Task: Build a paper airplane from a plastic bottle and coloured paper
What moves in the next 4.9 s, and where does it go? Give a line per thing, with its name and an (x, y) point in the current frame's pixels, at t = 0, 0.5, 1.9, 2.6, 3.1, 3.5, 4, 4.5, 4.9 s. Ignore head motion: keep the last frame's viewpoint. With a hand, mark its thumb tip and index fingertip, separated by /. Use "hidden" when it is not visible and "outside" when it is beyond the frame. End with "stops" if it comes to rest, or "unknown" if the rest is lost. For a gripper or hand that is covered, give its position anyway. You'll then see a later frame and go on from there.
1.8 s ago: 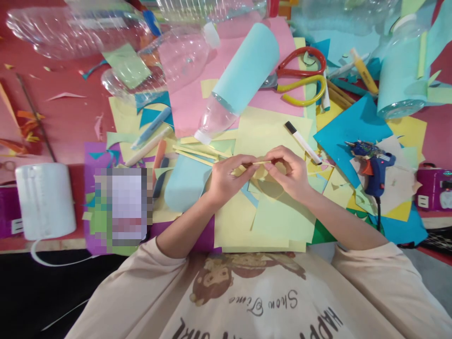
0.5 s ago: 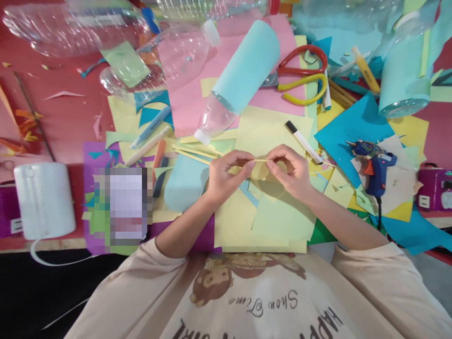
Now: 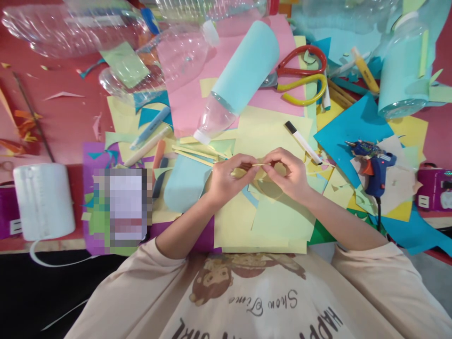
plastic bottle wrapped in light blue paper: (239, 78) (239, 78) (245, 83) (252, 135) (259, 162) (258, 160) (258, 161) (261, 166) (262, 166)
folded yellow paper tail piece: (258, 165) (260, 165) hidden (294, 145) stops
dark blue hot glue gun: (375, 161) (375, 161) (375, 161) (375, 161) (375, 161) (377, 162) (390, 160) (434, 168) (347, 142)
left hand: (259, 167)/(256, 167) (258, 165)/(256, 167) (237, 155)/(232, 144) (250, 200)/(248, 184) (253, 182)/(259, 167) (260, 194)/(263, 166) (260, 193)/(265, 168) (265, 203)/(267, 173) (266, 203)/(269, 174)
right hand: (263, 166)/(264, 168) (265, 163)/(264, 168) (280, 148)/(274, 140) (269, 199)/(265, 196) (314, 203)/(315, 194) (365, 176)/(377, 174) (388, 177)/(392, 176) (400, 180)/(415, 181) (322, 162)/(324, 154)

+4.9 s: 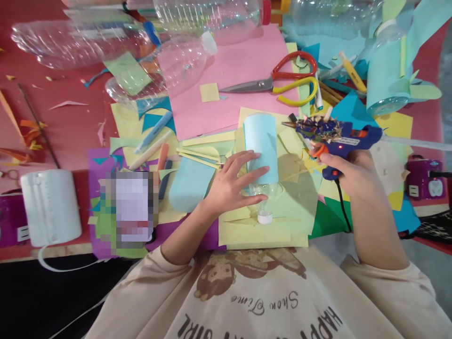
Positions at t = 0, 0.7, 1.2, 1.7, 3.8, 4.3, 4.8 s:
dark blue hot glue gun: (339, 137) (310, 126) (318, 126) (328, 128) (385, 157) (376, 152) (376, 152)
right hand: (317, 157)/(319, 150) (293, 141)/(303, 151) (301, 143)/(308, 153) (308, 143)/(312, 153) (364, 167)/(371, 174) (335, 152)/(333, 151) (297, 145)/(292, 143)

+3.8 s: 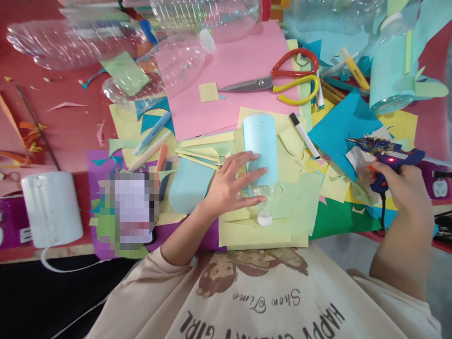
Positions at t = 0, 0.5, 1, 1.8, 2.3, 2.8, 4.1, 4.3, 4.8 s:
folded yellow paper tail piece: (290, 141) (290, 141) (290, 140) (290, 119) (281, 120) (277, 117) (272, 118) stops
dark blue hot glue gun: (388, 158) (379, 155) stops
right hand: (366, 167)/(374, 175) (337, 152)/(335, 152) (298, 145)/(293, 143) (288, 116)/(292, 117) (272, 115)/(278, 121) (266, 128)/(272, 100) (262, 140)/(281, 89) (271, 140)/(283, 99) (282, 130)/(269, 121)

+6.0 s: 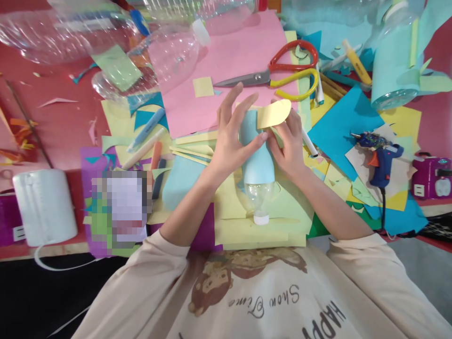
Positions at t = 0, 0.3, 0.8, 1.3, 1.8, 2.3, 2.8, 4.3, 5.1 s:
folded yellow paper tail piece: (273, 115) (272, 113) (268, 114) (264, 116) (257, 116) (255, 116) (249, 116) (257, 115) (252, 116)
left hand: (269, 137)/(264, 99) (270, 139)/(263, 107) (266, 136)/(262, 108) (263, 131)/(258, 107) (252, 133)/(253, 123) (253, 141)/(257, 125) (257, 143)/(251, 125) (254, 141)/(257, 123) (249, 140)/(247, 109)
right hand: (270, 131)/(261, 120) (269, 132)/(262, 121) (271, 136)/(278, 105) (273, 136)/(261, 117) (272, 136)/(261, 116) (271, 139)/(283, 104) (271, 138)/(256, 124) (267, 137)/(257, 129) (263, 150)/(258, 150)

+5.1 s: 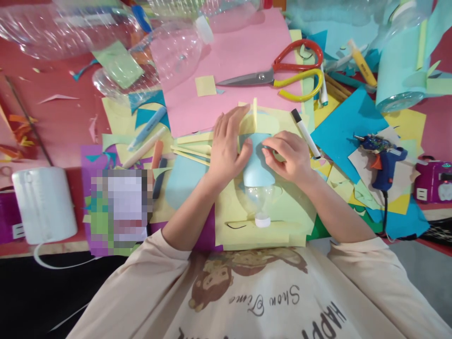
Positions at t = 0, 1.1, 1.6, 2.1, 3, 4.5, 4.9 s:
plastic bottle wrapped in light blue paper: (258, 165) (257, 157) (285, 132) (293, 137) (293, 136) (256, 125) (260, 127)
folded yellow paper tail piece: (256, 117) (226, 110) (233, 128) (244, 142) (247, 144) (251, 78) (264, 78)
light blue paper wing with yellow strip: (185, 180) (185, 180) (185, 180) (185, 180) (185, 180) (195, 183) (184, 145)
left hand: (252, 141)/(250, 109) (232, 127)/(219, 102) (232, 135)/(229, 125) (241, 143)/(237, 142) (250, 149)/(245, 149) (202, 161)/(194, 162) (172, 130)/(169, 117)
right hand: (265, 151)/(260, 151) (271, 185)/(278, 166) (309, 139)/(305, 119) (257, 144)/(250, 143) (257, 151)/(252, 151) (261, 152)/(273, 127) (262, 151)/(273, 131)

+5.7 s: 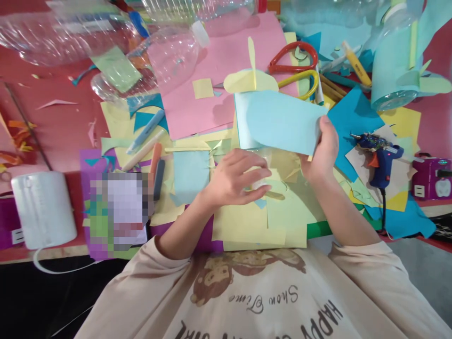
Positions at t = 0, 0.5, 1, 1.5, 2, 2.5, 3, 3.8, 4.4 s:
plastic bottle wrapped in light blue paper: (251, 132) (252, 131) (254, 115) (250, 99) (252, 90) (248, 88) stops
folded yellow paper tail piece: (251, 80) (258, 73) (253, 67) (258, 46) (255, 34) (247, 32) stops
dark blue hot glue gun: (381, 153) (381, 153) (381, 153) (381, 153) (381, 153) (381, 153) (381, 153) (381, 153) (407, 149)
light blue paper wing with yellow strip: (284, 122) (287, 115) (259, 152) (262, 145) (254, 157) (275, 162) (269, 202) (258, 189) (253, 182)
left hand: (267, 182)/(266, 177) (265, 181)/(268, 163) (267, 180)/(250, 124) (256, 164)/(241, 119) (243, 144)/(242, 120) (234, 176)/(238, 172) (274, 195)/(269, 197) unknown
right hand: (323, 119)/(297, 119) (323, 116)/(296, 124) (290, 135)/(271, 138) (296, 135)/(275, 137) (285, 144)/(275, 158) (307, 128)/(288, 130) (269, 181)/(281, 172) (365, 165)/(385, 164) (388, 170)/(399, 172)

